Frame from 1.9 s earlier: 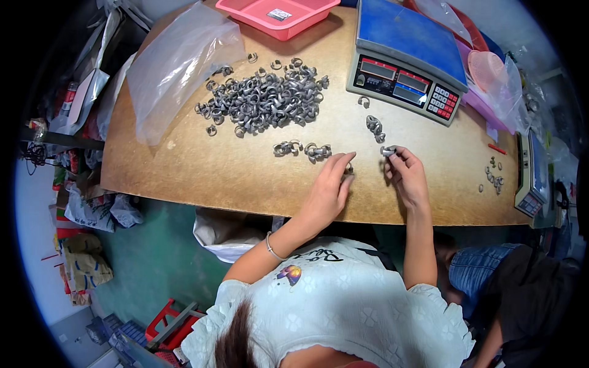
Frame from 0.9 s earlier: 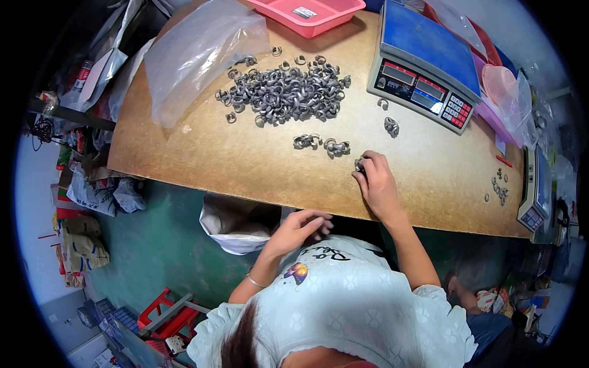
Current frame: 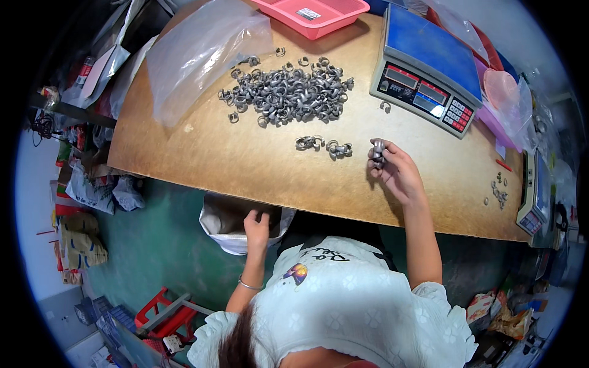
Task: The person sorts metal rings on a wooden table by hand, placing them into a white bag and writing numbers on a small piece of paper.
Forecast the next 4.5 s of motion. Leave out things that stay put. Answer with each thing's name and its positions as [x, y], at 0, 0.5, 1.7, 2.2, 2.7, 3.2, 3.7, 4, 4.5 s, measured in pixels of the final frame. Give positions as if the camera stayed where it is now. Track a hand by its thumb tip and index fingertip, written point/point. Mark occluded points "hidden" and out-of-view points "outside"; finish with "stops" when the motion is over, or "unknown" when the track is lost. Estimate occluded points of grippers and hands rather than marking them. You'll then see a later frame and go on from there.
small cluster of metal rings: [378, 154] [329, 191] [297, 224] hidden hidden hidden hidden hidden hidden
small cluster of metal rings: [339, 149] [339, 149] [339, 149] [349, 159] [338, 178] [335, 186] [330, 190] [313, 205] hidden
left hand: [266, 212]/[267, 209] [323, 199]/[324, 180] [288, 217]/[302, 216] [275, 218]/[274, 215] [333, 186]/[333, 168] [319, 181]/[333, 177] [316, 185]/[329, 180] [307, 198]/[313, 193] [254, 219]/[251, 212]
right hand: [383, 151]/[372, 144] [336, 193]/[330, 182] [338, 191]/[332, 172] [355, 157]/[352, 151] [350, 174]/[340, 172] [351, 173]/[342, 182] [347, 179]/[336, 187] [323, 202]/[319, 194] [323, 144]/[322, 137]

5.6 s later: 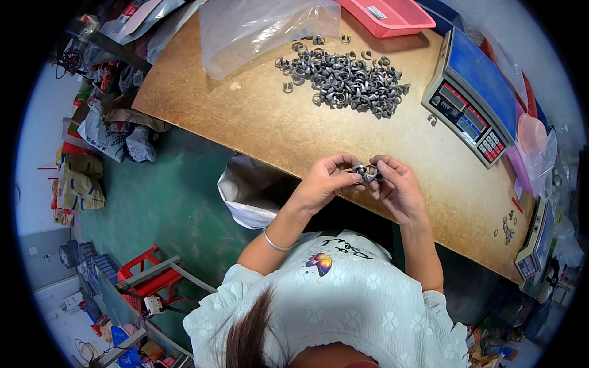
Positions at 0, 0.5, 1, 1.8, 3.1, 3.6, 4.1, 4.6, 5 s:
small cluster of metal rings: [366, 173] [345, 174] [273, 194] hidden hidden hidden hidden hidden hidden
left hand: [357, 175]/[359, 165] [349, 178]/[352, 172] [275, 194]/[274, 185] [349, 194]/[356, 186] [362, 162]/[371, 161] [300, 182]/[308, 196] [312, 205]/[313, 203] [333, 199]/[338, 207] [297, 201]/[295, 198]
right hand: [381, 164]/[371, 163] [361, 180]/[355, 164] [374, 121]/[379, 101] [425, 130]/[416, 124] [398, 161]/[390, 154] [409, 162]/[401, 159] [392, 160]/[401, 155] [384, 163]/[390, 153] [370, 151]/[380, 139]

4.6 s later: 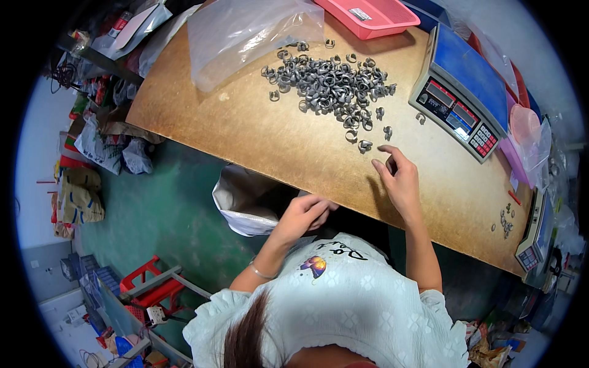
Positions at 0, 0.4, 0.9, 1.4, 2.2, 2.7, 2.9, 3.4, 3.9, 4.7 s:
open metal ring: [421, 118] [421, 118] [421, 118] [421, 118] [421, 118] [421, 118] [421, 118] [421, 119] [329, 211] hidden
linked metal rings: [364, 146] [365, 146] [314, 206] hidden hidden hidden hidden hidden hidden hidden
left hand: [324, 204]/[330, 211] [290, 207]/[288, 204] [311, 194]/[323, 195] [328, 213]/[330, 215] [275, 191]/[281, 196] [312, 215]/[318, 210] [348, 213]/[362, 220] [289, 200]/[292, 199] [324, 192]/[341, 201] [281, 198]/[288, 202]
right hand: [373, 165]/[379, 155] [360, 153]/[369, 141] [373, 168]/[375, 158] [391, 140]/[402, 130] [386, 120]/[384, 107] [390, 193]/[397, 184] [380, 194]/[386, 188] [419, 126]/[423, 120] [349, 185]/[351, 175] [353, 147]/[357, 138]

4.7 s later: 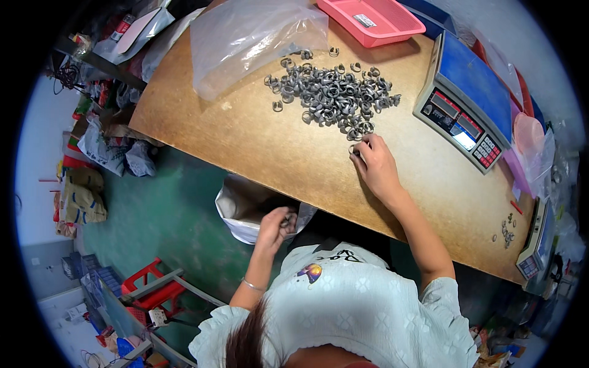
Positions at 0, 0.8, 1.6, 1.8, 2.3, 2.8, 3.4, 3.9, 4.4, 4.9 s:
open metal ring: [354, 150] [340, 214] hidden hidden hidden hidden hidden hidden hidden hidden
handful of metal rings: hidden hidden hidden hidden hidden hidden hidden [375, 99] [373, 153] [377, 155]
left hand: [284, 208]/[290, 211] [334, 199]/[350, 199] [328, 191]/[348, 192] [328, 205]/[344, 193] [284, 213]/[279, 207] [324, 188]/[339, 191] [293, 212]/[300, 212] [340, 196]/[353, 192] [333, 201]/[345, 194] [345, 205]/[358, 198]
right hand: [355, 159]/[360, 150] [376, 146]/[379, 133] [337, 220]/[330, 202] [340, 212]/[333, 200] [358, 144]/[366, 129] [334, 212]/[335, 197] [351, 156]/[355, 144] [362, 115]/[365, 97] [384, 165]/[381, 158] [397, 137]/[398, 134]

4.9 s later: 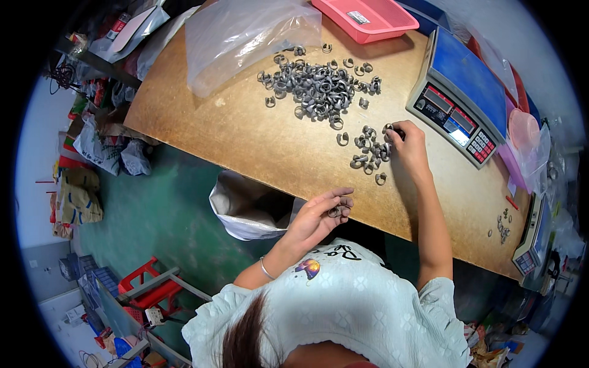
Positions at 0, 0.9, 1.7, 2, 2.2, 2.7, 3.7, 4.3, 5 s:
left hand: [338, 199]/[351, 192] [341, 187]/[355, 181] [261, 205]/[259, 196] [312, 219]/[321, 213] [333, 218]/[345, 214] [318, 210]/[332, 210] [328, 198]/[340, 195] [271, 204]/[262, 195] [400, 222]/[416, 219]
right hand: [390, 132]/[391, 129] [361, 189]/[361, 177] [391, 183]/[394, 181] [381, 183]/[385, 178] [384, 178]/[387, 174] [353, 205]/[356, 192] [355, 210]/[352, 199] outside/[348, 364] [487, 348]/[500, 331]

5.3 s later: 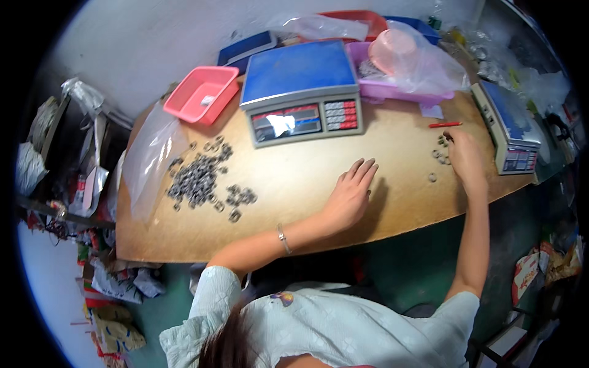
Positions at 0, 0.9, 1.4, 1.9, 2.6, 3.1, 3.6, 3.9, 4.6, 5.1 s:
red pen: [445, 124] [440, 142] [411, 158] [409, 159] [410, 164] [403, 177] [437, 134] [442, 124] stops
small white paper slip: [431, 110] [392, 154] [377, 159] [377, 160] [379, 162] [377, 155] [428, 112] [428, 110] hidden hidden
left hand: [365, 193]/[375, 166] [380, 183]/[383, 162] [373, 195]/[377, 172] [374, 196]/[377, 175] [373, 196]/[378, 176] [368, 192]/[372, 169] [247, 217]/[242, 199] [222, 221]/[210, 207] [181, 190]/[175, 186] [184, 165]/[179, 160]
right hand: [454, 143]/[447, 136] [429, 131]/[425, 129] [388, 154]/[392, 159] [385, 157]/[391, 162] [388, 156]/[394, 162] [388, 164]/[386, 155] [428, 126]/[429, 117] [441, 118]/[441, 112] [375, 121]/[370, 114] [206, 146]/[206, 138]

